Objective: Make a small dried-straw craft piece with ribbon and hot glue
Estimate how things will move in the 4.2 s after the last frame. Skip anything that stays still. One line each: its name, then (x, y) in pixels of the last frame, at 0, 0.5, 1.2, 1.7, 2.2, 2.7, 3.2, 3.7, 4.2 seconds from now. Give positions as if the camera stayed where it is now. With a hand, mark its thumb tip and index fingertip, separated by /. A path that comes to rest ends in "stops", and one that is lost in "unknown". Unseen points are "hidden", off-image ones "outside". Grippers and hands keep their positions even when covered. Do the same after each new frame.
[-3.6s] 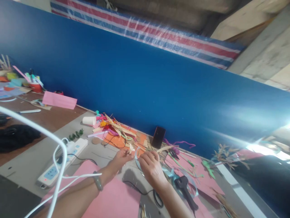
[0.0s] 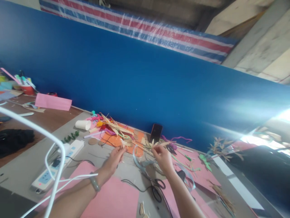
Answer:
dried-straw flower: (123, 144) (125, 143) (128, 147) (130, 145) (136, 148) stops
dried-straw flower: (151, 145) (145, 143) (146, 144) (146, 144) hidden hidden hidden hidden hidden
light blue ribbon strip: (136, 161) (136, 161) (136, 160) (137, 155) (132, 155) (133, 157) stops
left hand: (126, 147)/(124, 152) (125, 147)/(124, 151) (128, 151)/(129, 151) (129, 150)/(128, 151) (131, 154)/(129, 153) (130, 153)/(130, 147) (131, 154)/(132, 152) stops
right hand: (153, 149)/(153, 151) (143, 146)/(144, 150) (142, 154)/(143, 157) (135, 151)/(136, 153) (134, 156)/(135, 158) (136, 153)/(138, 158) stops

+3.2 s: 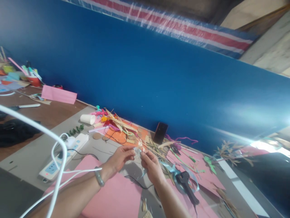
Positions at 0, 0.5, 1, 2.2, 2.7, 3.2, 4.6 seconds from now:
dried-straw flower: (140, 146) (141, 146) (141, 146) (141, 146) (140, 146) (139, 145) (134, 144)
right hand: (142, 152)/(143, 155) (141, 152)/(142, 155) (141, 152)/(143, 156) (141, 150)/(141, 157) (141, 149)/(141, 157) (142, 149)/(140, 157) (190, 185)/(189, 176)

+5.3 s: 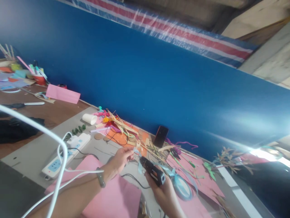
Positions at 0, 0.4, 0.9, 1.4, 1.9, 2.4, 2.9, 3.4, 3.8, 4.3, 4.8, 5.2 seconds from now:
dried-straw flower: (137, 146) (138, 145) (138, 146) (139, 146) (139, 146) (138, 145) (136, 145) (142, 149) stops
light blue ribbon strip: (140, 163) (139, 162) (138, 163) (139, 163) (139, 163) (139, 161) (140, 162) (139, 159) (137, 156) (139, 158) (140, 176) (141, 170)
black hot glue gun: (153, 171) (148, 162) (146, 162) (147, 160) (147, 162) (159, 172) (181, 184) stops
left hand: (135, 151)/(135, 151) (137, 151)/(136, 153) (136, 151)/(137, 153) (136, 151)/(137, 152) (137, 151)/(137, 153) (136, 150)/(135, 152) (135, 151)/(134, 151) (138, 155)/(138, 156) (138, 153)/(139, 153) (136, 154)/(138, 154) (135, 157)/(141, 156) (135, 157)/(141, 153)
right hand: (148, 173)/(147, 175) (144, 164)/(145, 166) (144, 163)/(147, 156) (144, 161)/(148, 154) (145, 164)/(148, 155) (159, 174)/(159, 163) (180, 185)/(186, 176) (138, 161)/(138, 153) (139, 154)/(137, 155) (140, 152)/(141, 158) stops

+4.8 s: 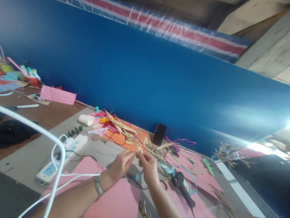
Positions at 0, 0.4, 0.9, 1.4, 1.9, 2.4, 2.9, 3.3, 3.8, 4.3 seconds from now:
dried-straw flower: (140, 150) (139, 150) (140, 151) (141, 152) (138, 156) (137, 157) (136, 156) (135, 154) (132, 152) (133, 152)
light blue ribbon strip: (139, 176) (140, 170) (140, 168) (139, 158) (140, 168) (141, 170) (140, 173) (140, 172) (140, 160) (140, 159)
left hand: (133, 157)/(139, 155) (133, 157)/(139, 153) (133, 158)/(139, 156) (137, 159)/(137, 154) (136, 157)/(134, 158) (137, 158)/(136, 160) (136, 158)/(135, 159) (136, 156)/(135, 157) (136, 155)/(133, 155) (134, 155)/(131, 156)
right hand: (138, 151)/(138, 157) (139, 151)/(139, 158) (139, 153)/(140, 158) (140, 153)/(142, 159) (137, 157)/(138, 162) (137, 160)/(137, 164) (137, 160)/(138, 163) (134, 163)/(136, 161) (135, 158)/(136, 160) (136, 158)/(135, 158)

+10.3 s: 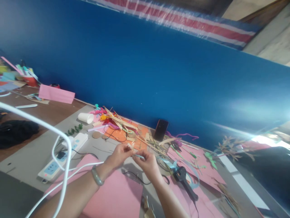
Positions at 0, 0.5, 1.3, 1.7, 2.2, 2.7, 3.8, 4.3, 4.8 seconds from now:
light blue ribbon strip: (139, 156) (139, 156) (139, 173) (138, 161) (137, 158) (137, 159) (135, 165) (137, 159) (135, 159)

